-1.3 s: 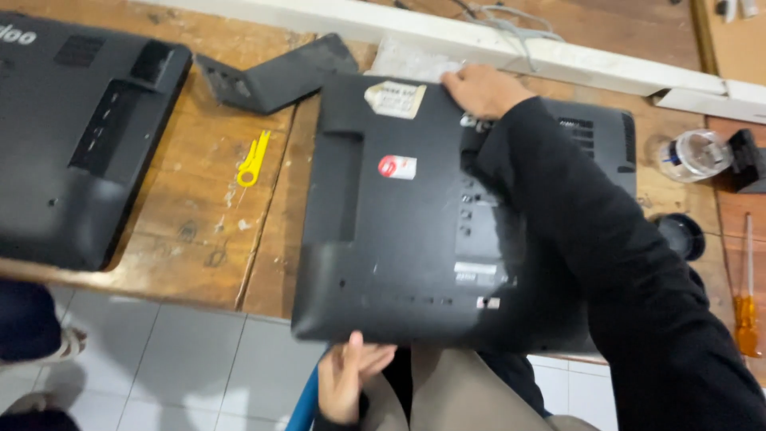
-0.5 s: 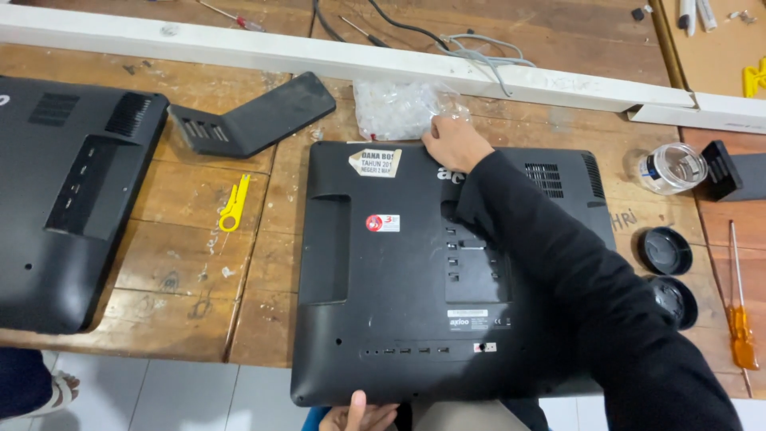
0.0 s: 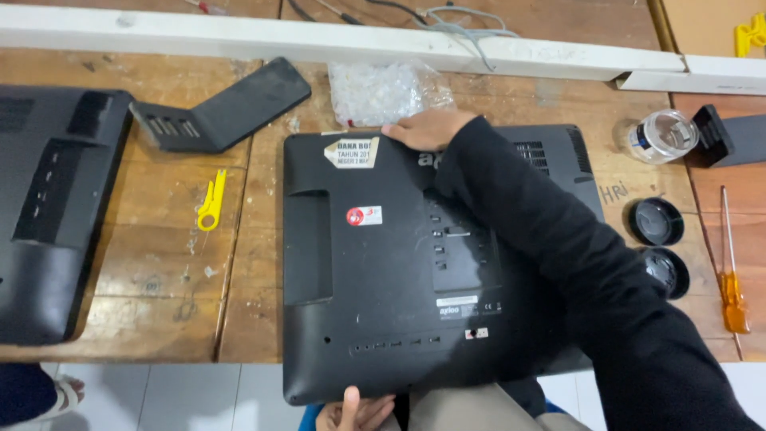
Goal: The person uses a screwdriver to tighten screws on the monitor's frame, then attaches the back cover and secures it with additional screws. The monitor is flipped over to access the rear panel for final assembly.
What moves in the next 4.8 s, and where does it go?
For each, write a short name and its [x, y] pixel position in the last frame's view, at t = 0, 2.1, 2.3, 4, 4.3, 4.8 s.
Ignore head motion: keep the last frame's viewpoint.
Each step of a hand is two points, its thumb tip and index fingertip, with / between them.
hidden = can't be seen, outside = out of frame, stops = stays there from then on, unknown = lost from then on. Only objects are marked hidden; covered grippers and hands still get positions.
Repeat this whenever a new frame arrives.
black Axioo monitor with stickers: [455, 243] [475, 263] [475, 263] [457, 246] [460, 237] [457, 281]
clear plastic bag: [385, 93] [477, 8] [479, 1] hidden hidden hidden
left hand: [352, 383]/[374, 389] [285, 399]/[287, 374] [286, 391]/[266, 383] [230, 348]/[233, 368] [232, 342]/[217, 378] [127, 354]/[159, 379]
right hand: [379, 129]/[397, 127] [509, 5]/[507, 3] [465, 108]/[486, 118] [681, 342]/[653, 341] [688, 345]/[658, 336] outside

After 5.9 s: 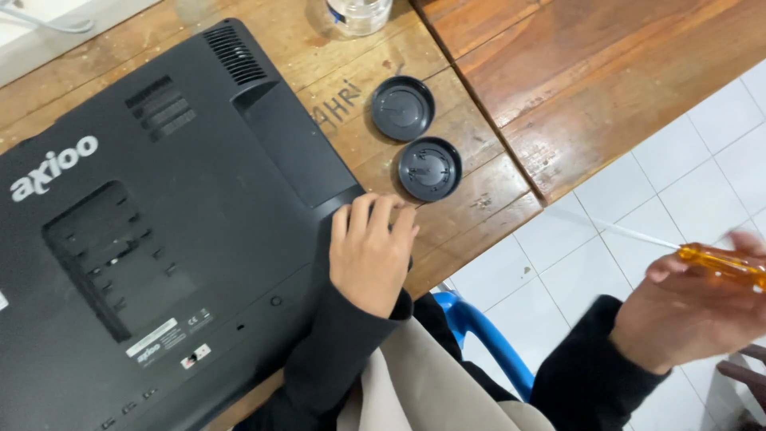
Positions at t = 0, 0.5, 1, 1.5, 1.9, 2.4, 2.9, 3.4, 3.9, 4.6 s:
long orange-handled screwdriver: [680, 250] [586, 212] [592, 222] [626, 245] [619, 277] [574, 262] [571, 254] [557, 243] [542, 238] [562, 252]
small black screw: hidden hidden [437, 195] [434, 204] [400, 236] [406, 233] [410, 233] [410, 227] [410, 227] hidden
left hand: [407, 221]/[407, 220] [394, 209]/[403, 217] [407, 212]/[412, 199] [423, 204]/[433, 199] [397, 236]/[406, 221] [404, 228]/[404, 220] [398, 226]/[409, 222] [400, 232]/[401, 216] [400, 231]/[404, 224] [393, 222]/[407, 227]
right hand: outside/[742, 244] [677, 231]/[692, 217] [697, 244]/[699, 222] [762, 289]/[705, 242] [745, 336]/[717, 267] [691, 293]/[686, 260] [691, 287]/[684, 249] [688, 287]/[682, 229] [656, 265]/[658, 234] [690, 311]/[683, 235]

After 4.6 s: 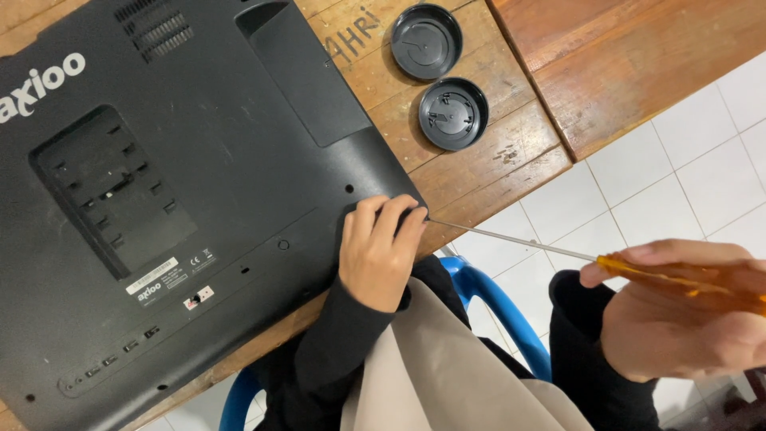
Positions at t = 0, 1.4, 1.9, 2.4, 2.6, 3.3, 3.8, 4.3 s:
long orange-handled screwdriver: [601, 261] [661, 210] [667, 199] [577, 233] [567, 245] [548, 264] [560, 273] [562, 291]
left hand: [406, 210]/[422, 216] [421, 217]/[437, 224] [434, 222]/[429, 208] [406, 220]/[407, 206] [406, 220]/[407, 208] [408, 219]/[410, 210] [410, 221]/[413, 211] [412, 219]/[422, 219]
right hand: [748, 340]/[742, 249] outside/[710, 194] outside/[711, 189] [732, 279]/[718, 223] [711, 314]/[734, 262] [687, 282]/[580, 259] [682, 283]/[603, 291] [686, 345]/[643, 316]

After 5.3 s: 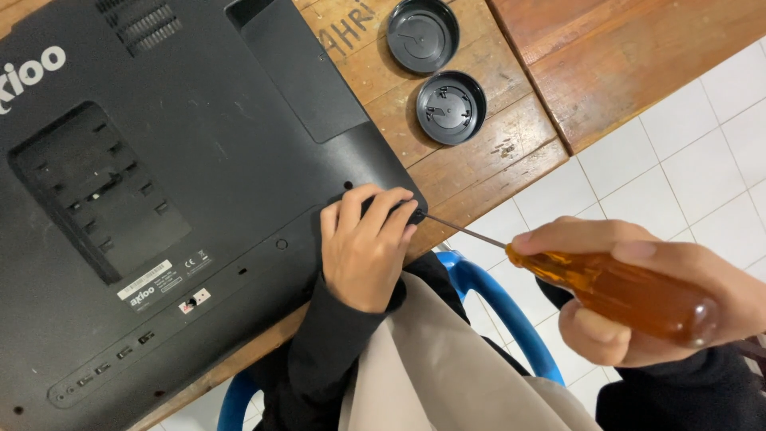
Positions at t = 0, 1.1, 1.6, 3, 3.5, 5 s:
long orange-handled screwdriver: [512, 250] [508, 246] [520, 258] [511, 256] [516, 275] [522, 267]
small black screw: [421, 214] [443, 252] [457, 260] [448, 247] [452, 249] [458, 242]
left hand: [402, 221]/[413, 206] [379, 193]/[395, 182] [386, 185]/[395, 178] [398, 193]/[404, 187] stops
right hand: [612, 286]/[537, 245] [597, 247]/[612, 218] [552, 284]/[553, 231] [550, 256]/[606, 260] [523, 310]/[547, 271] [568, 347]/[568, 285]

